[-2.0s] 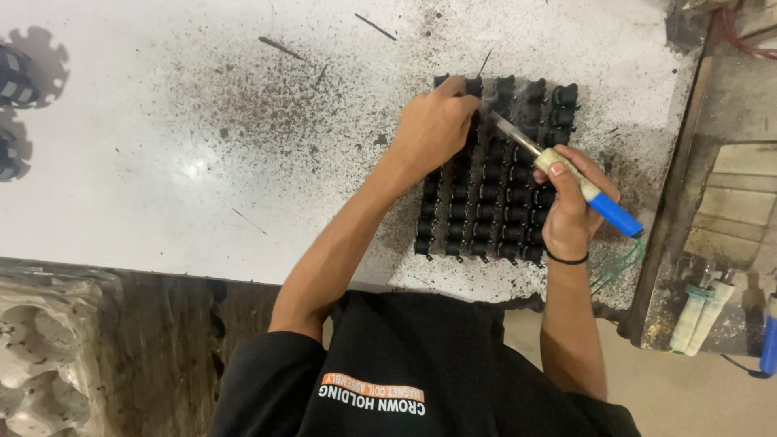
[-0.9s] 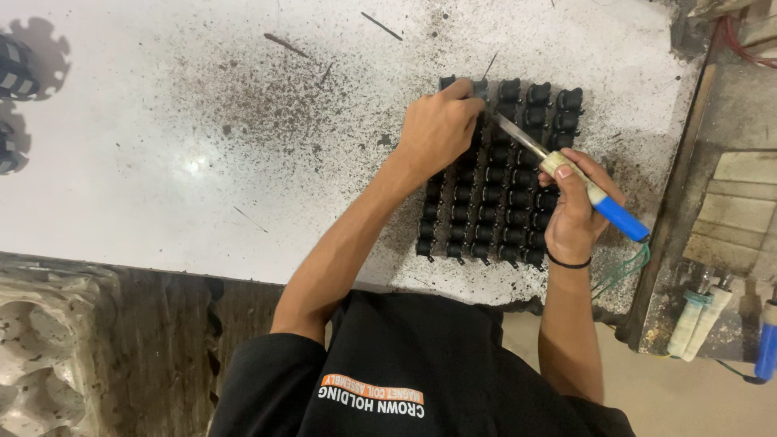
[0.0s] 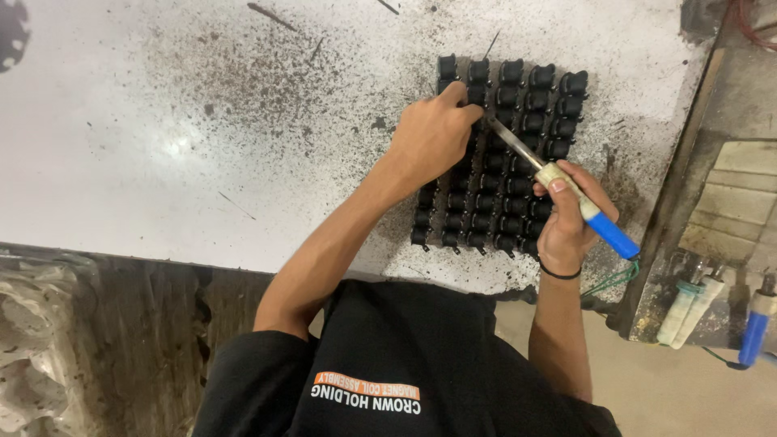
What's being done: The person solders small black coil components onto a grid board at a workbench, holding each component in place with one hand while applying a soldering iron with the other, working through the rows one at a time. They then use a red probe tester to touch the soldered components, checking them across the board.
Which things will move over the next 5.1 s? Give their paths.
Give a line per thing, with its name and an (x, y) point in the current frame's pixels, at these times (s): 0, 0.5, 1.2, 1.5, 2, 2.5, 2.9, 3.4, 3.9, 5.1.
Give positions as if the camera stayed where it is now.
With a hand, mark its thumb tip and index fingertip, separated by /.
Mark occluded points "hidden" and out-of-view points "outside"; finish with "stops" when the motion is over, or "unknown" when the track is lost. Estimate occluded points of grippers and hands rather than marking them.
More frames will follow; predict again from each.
soldering iron with blue and cream handle: (562, 186) (563, 185) (565, 187) (559, 187) (554, 215) (555, 209) (553, 208) (555, 213) (554, 217) (549, 233)
left hand: (462, 123)/(473, 113) (463, 124)/(470, 119) (461, 120)/(475, 114) (470, 117)/(471, 114) (456, 140)/(467, 134) (459, 146)/(464, 143) (460, 153)/(467, 144) (457, 147)/(465, 145) (464, 143)/(465, 140) (459, 177)/(464, 170)
right hand: (560, 180)/(562, 163) (565, 180)/(564, 163) (566, 182)/(566, 165) (560, 182)/(559, 164) (550, 212)/(557, 194) (557, 203)/(555, 188) (556, 204)/(553, 188) (559, 209)/(559, 192) (551, 210)/(553, 193) (550, 230)/(550, 212)

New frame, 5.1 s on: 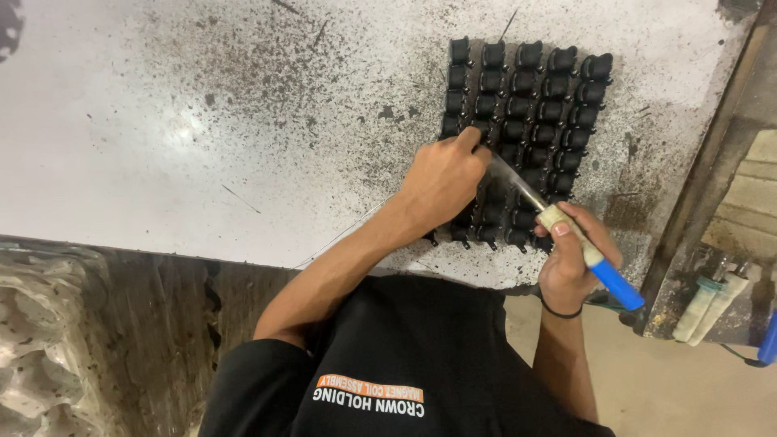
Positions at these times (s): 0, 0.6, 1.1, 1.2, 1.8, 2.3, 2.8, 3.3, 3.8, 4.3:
soldering iron with blue and cream handle: (563, 227) (571, 230) (594, 228) (579, 245) (564, 245) (564, 252) (563, 249) (566, 251) (558, 274) (564, 263)
thin solder wire: (338, 239) hidden hidden hidden (348, 240) (318, 264) (338, 250) (339, 248) (343, 257) (345, 261)
left hand: (470, 168)/(476, 161) (469, 162)/(476, 153) (471, 159)/(475, 146) (463, 169)/(465, 157) (467, 192)/(474, 184) (463, 184)/(474, 174) (468, 182)/(474, 171) (464, 184)/(463, 173) (458, 208)/(469, 191) (461, 214)/(469, 200)
right hand: (565, 225)/(565, 205) (572, 228)/(574, 207) (603, 228)/(601, 209) (589, 244)/(586, 227) (568, 246)/(564, 226) (565, 252)/(566, 231) (565, 250)/(567, 232) (567, 249)/(567, 229) (559, 274)/(563, 253) (571, 262)/(563, 240)

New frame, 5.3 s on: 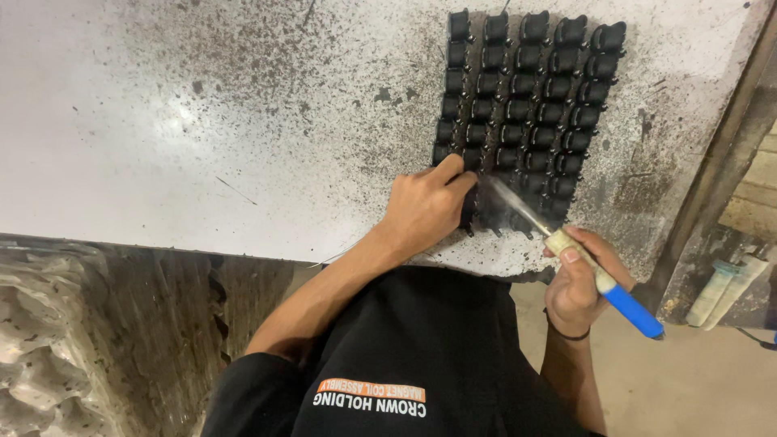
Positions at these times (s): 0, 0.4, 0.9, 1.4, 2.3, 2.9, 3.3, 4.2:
soldering iron with blue and cream handle: (572, 255) (605, 265) (557, 283) (553, 286) (557, 285) (548, 312) (549, 299) (552, 304)
left hand: (457, 192)/(471, 178) (457, 187)/(457, 182) (455, 217)/(466, 202) (457, 217)/(465, 205) (442, 216)/(461, 197) (438, 242)/(460, 223) (446, 244)/(461, 222) (445, 237)/(459, 219)
right hand: (573, 256)/(572, 233) (608, 266)/(604, 245) (556, 285)/(557, 259) (549, 281)/(548, 260) (553, 282)/(556, 261) (545, 306)/(547, 286) (550, 299)/(544, 276) (556, 301)/(557, 279)

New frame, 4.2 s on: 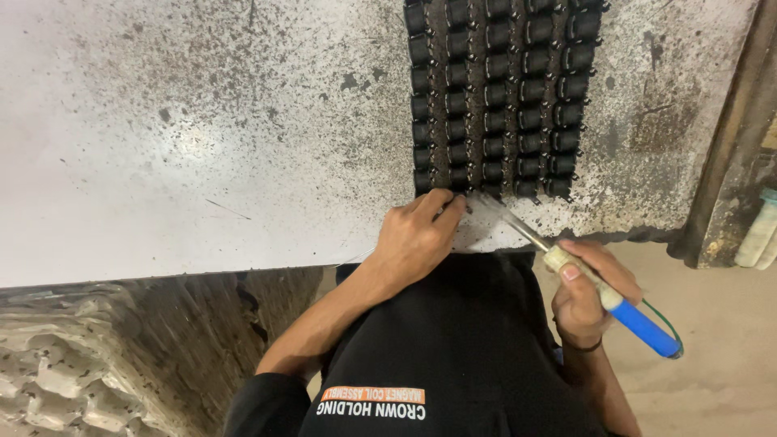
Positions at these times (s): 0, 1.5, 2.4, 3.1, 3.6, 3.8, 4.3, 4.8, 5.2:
soldering iron with blue and cream handle: (574, 271) (604, 259) (616, 262) (634, 252) (611, 245) (613, 245) (616, 246) (610, 249) (630, 232)
thin solder wire: hidden hidden hidden hidden (496, 176) hidden hidden hidden (535, 176)
left hand: (449, 218)/(460, 197) (479, 217)/(490, 196) (473, 215)/(489, 192) (458, 226)/(479, 205) (473, 197)/(489, 173) (481, 199)/(493, 173) (473, 198)/(493, 171) (477, 192)/(490, 173) (472, 187)/(503, 155)
right hand: (578, 267)/(577, 242) (598, 248)/(587, 237) (612, 255)/(610, 238) (635, 239)/(624, 229) (599, 230)/(592, 223) (601, 230)/(591, 222) (604, 234)/(600, 222) (597, 234)/(593, 223) (631, 220)/(622, 210)

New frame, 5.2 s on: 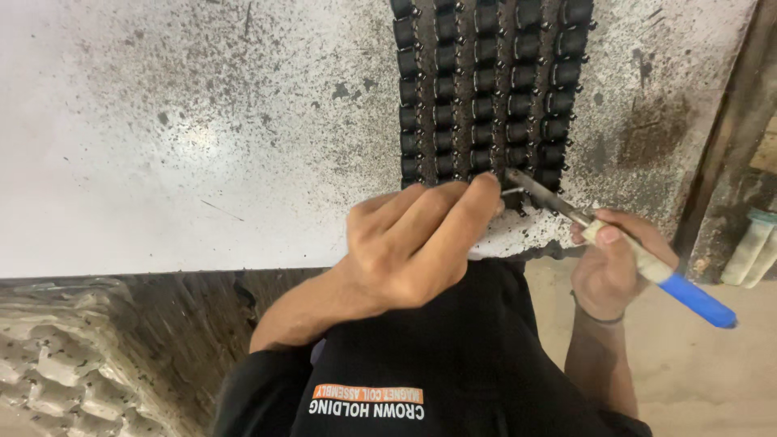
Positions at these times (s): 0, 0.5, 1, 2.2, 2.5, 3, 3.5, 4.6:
soldering iron with blue and cream handle: (616, 245) (600, 236) (606, 234) (605, 215) (598, 215) (607, 211) (613, 210) (602, 187)
left hand: (451, 200)/(478, 171) (468, 186)/(482, 161) (475, 181)/(485, 157) (468, 147)/(494, 109) (468, 160)/(484, 135) (477, 158)/(485, 141) (475, 151)/(486, 133) (468, 134)/(484, 102)
right hand: (616, 234)/(609, 223) (593, 224)/(591, 214) (596, 221)/(591, 212) (599, 204)/(601, 189) (591, 200)/(592, 187) (602, 195)/(600, 180) (609, 197)/(611, 181) (595, 180)/(612, 164)

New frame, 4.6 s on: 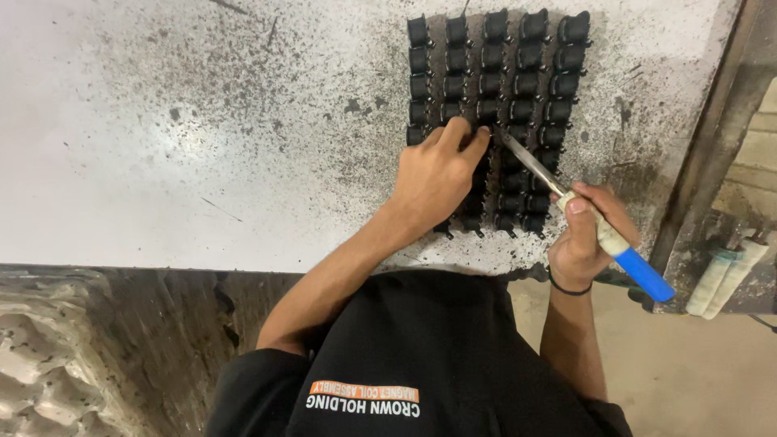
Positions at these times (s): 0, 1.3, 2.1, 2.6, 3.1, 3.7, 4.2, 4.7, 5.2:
soldering iron with blue and cream handle: (585, 215) (597, 211) (590, 210) (599, 201) (582, 186) (590, 181) (597, 182) (617, 168) (587, 162)
left hand: (466, 156)/(483, 128) (475, 153)/(485, 135) (471, 149)/(481, 137) (507, 139)/(528, 134) (470, 125)/(485, 108) (475, 128)/(481, 118) (479, 121)/(485, 114) (477, 129)/(504, 106) (467, 101)/(487, 81)
right hand: (579, 208)/(594, 195) (593, 197)/(592, 183) (583, 195)/(582, 180) (596, 177)/(591, 165) (580, 172)/(579, 157) (586, 165)/(581, 152) (594, 165)/(590, 153) (616, 154)/(617, 141) (581, 147)/(582, 132)

